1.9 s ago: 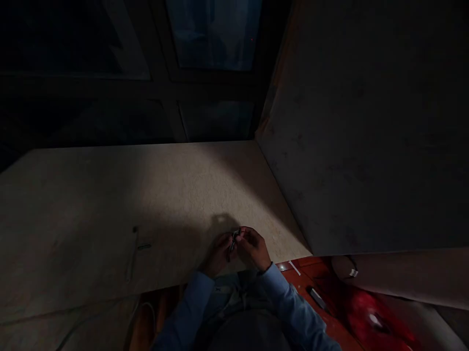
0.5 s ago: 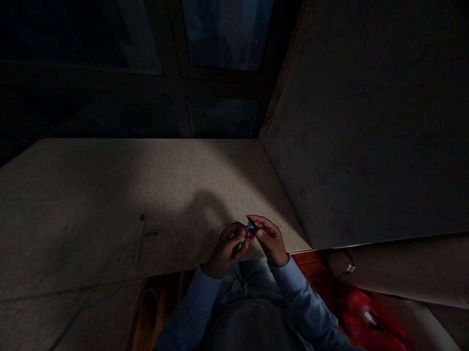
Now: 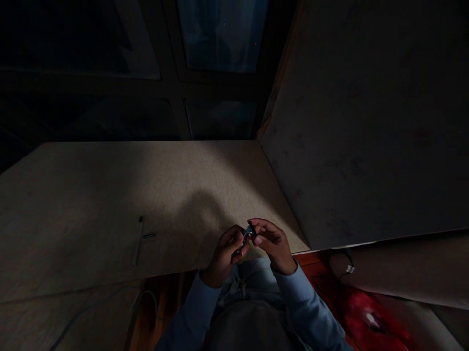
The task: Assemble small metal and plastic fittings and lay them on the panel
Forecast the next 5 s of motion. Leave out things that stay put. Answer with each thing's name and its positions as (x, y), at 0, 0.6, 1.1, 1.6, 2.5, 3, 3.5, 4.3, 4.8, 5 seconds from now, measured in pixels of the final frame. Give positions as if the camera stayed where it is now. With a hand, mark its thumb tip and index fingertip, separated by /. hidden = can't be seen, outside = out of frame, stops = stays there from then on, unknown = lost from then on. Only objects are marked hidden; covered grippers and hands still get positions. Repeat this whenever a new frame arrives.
metal razor handle: (243, 243) (240, 242) (243, 243) (244, 246) (241, 243) (246, 237) (252, 241) (267, 229) (274, 229) (276, 229)
razor blade cartridge: (252, 228) (249, 228) (251, 229) (253, 233) (256, 233) (271, 232) (288, 222) stops
left hand: (241, 232)/(245, 240) (237, 232)/(244, 240) (240, 233)/(246, 243) (242, 235)/(245, 244) (239, 234)/(243, 243) (245, 232)/(248, 237) (253, 231)/(252, 233) (270, 220)/(264, 223) (278, 218)/(271, 220) (279, 217)/(274, 219)
right hand: (255, 238)/(249, 223) (266, 227)/(252, 230) (253, 244)/(248, 226) (254, 243)/(248, 227) (254, 242)/(251, 228) (268, 239)/(266, 228) (287, 229)/(282, 222) (290, 225)/(283, 217) (285, 243)/(280, 241) (284, 244)/(280, 241)

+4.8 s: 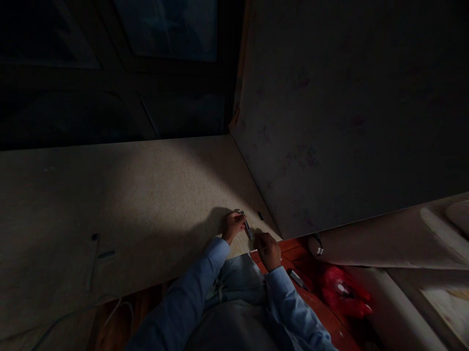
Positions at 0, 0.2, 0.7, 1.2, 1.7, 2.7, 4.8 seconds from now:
razor blade cartridge: (260, 215) (260, 215) (260, 215) (261, 215) (260, 215) (228, 233) (161, 246)
left hand: (250, 215)/(244, 218) (251, 214)/(247, 216) (247, 213)/(244, 221) (203, 235)/(202, 246) (201, 238)/(202, 248) (209, 247)/(209, 236) (163, 245)/(171, 238)
right hand: (258, 239)/(254, 237) (258, 239)/(255, 237) (257, 240)/(255, 237) (263, 220)/(256, 211) (264, 218)/(256, 213) (227, 238)/(230, 226) (78, 291)/(94, 286)

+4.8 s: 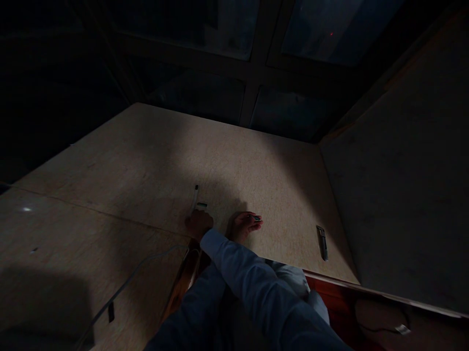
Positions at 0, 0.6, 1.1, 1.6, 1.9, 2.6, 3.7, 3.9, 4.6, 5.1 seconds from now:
razor blade cartridge: (256, 218) (256, 219) (273, 223) (295, 228) (305, 230) (313, 232) (308, 216) (309, 215) (303, 224) (295, 228)
white toothbrush with dark bristles: (195, 203) (186, 210) (275, 221) (317, 227) (327, 229) (335, 232) (340, 225) (330, 229) (312, 235) (313, 239)
left hand: (254, 218)/(253, 216) (252, 217)/(256, 220) (261, 217)/(261, 217) (295, 229)/(289, 223) (308, 234)/(300, 227) (308, 225)/(313, 234) (304, 208)/(314, 221) (304, 206)/(315, 219) (295, 219)/(304, 227) (289, 223)/(296, 228)
right hand: (186, 218)/(190, 220) (194, 219)/(197, 227) (271, 240)/(262, 232) (303, 237)/(299, 231) (314, 235)/(307, 232) (322, 234)/(315, 238) (343, 233)/(324, 237) (337, 241)/(321, 241) (319, 249)/(305, 248) (321, 254)/(303, 254)

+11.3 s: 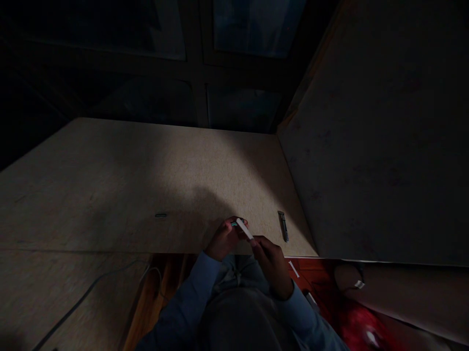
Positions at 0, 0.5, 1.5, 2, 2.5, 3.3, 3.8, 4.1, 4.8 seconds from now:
razor blade cartridge: (235, 224) (239, 223) hidden hidden (263, 231) (259, 231) (255, 235) (253, 238) (252, 241)
white toothbrush with dark bristles: (245, 229) (243, 232) (254, 245) (260, 249) (289, 225) (287, 226) (281, 231) (280, 234) (271, 244)
left hand: (229, 224)/(241, 222) (230, 225)/(242, 223) (250, 236)/(249, 235) (251, 238)/(255, 234) (252, 228)/(258, 237) (253, 231)/(256, 243) (250, 237)/(259, 237) (246, 240)/(261, 240) (248, 249)/(251, 247)
right hand: (252, 241)/(245, 244) (250, 244)/(244, 247) (249, 243)/(243, 234) (256, 243)/(250, 233) (269, 234)/(265, 229) (268, 233)/(263, 225) (262, 236)/(259, 233) (259, 239)/(257, 236) (260, 245)/(256, 238)

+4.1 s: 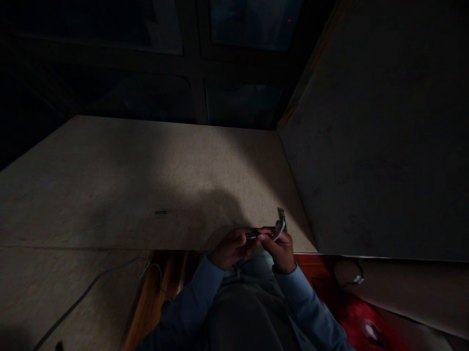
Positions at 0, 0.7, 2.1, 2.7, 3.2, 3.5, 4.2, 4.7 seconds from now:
razor blade cartridge: (252, 235) (251, 237) (247, 227) (245, 227) (247, 226) (248, 226) (248, 228) (244, 230)
white toothbrush with dark bristles: (279, 230) (270, 240) (258, 229) (260, 231) (249, 238) stops
left hand: (245, 236)/(260, 236) (247, 245)/(250, 243) (243, 231)/(252, 227) (242, 232)/(249, 231) (241, 234)/(252, 226) (240, 233)/(252, 226) (240, 233)/(251, 228) (240, 232)/(247, 228)
right hand: (258, 235)/(256, 233) (259, 242)/(255, 234) (267, 238)/(258, 249) (268, 243)/(259, 252) (258, 249)/(255, 264) (258, 246)/(253, 259) stops

